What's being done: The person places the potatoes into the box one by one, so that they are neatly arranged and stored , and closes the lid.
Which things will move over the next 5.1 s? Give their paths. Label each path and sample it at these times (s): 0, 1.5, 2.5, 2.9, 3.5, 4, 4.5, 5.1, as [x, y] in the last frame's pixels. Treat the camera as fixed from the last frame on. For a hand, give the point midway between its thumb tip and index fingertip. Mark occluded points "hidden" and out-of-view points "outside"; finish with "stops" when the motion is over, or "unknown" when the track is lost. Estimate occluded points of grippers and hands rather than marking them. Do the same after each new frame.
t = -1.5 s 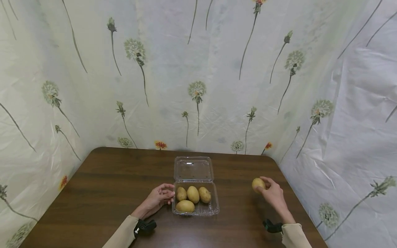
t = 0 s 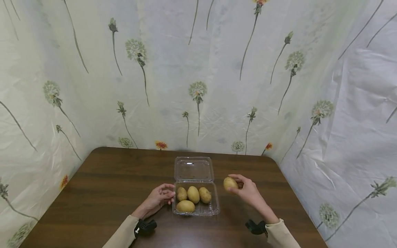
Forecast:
yellow potato: [230, 184] [208, 196] [204, 204] stops
right hand: [234, 180] [212, 191] [209, 201] [208, 201] [208, 202] [209, 202] [209, 200] [210, 198]

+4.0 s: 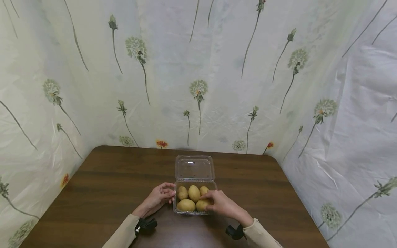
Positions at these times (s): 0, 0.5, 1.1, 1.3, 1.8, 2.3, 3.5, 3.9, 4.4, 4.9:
clear plastic box with hinged lid: [195, 187] [195, 187] [195, 187] [195, 187] [195, 187] [195, 187] [196, 185] [197, 187] [197, 194] [197, 197]
left hand: [184, 187] [184, 187] [183, 185] [182, 183] [180, 177] [180, 171] [183, 167] [182, 163] [186, 172] [186, 187]
right hand: [210, 201] [210, 200] [211, 197] [211, 194] [216, 184] [223, 173] [226, 166] [227, 165] [224, 174] [224, 190]

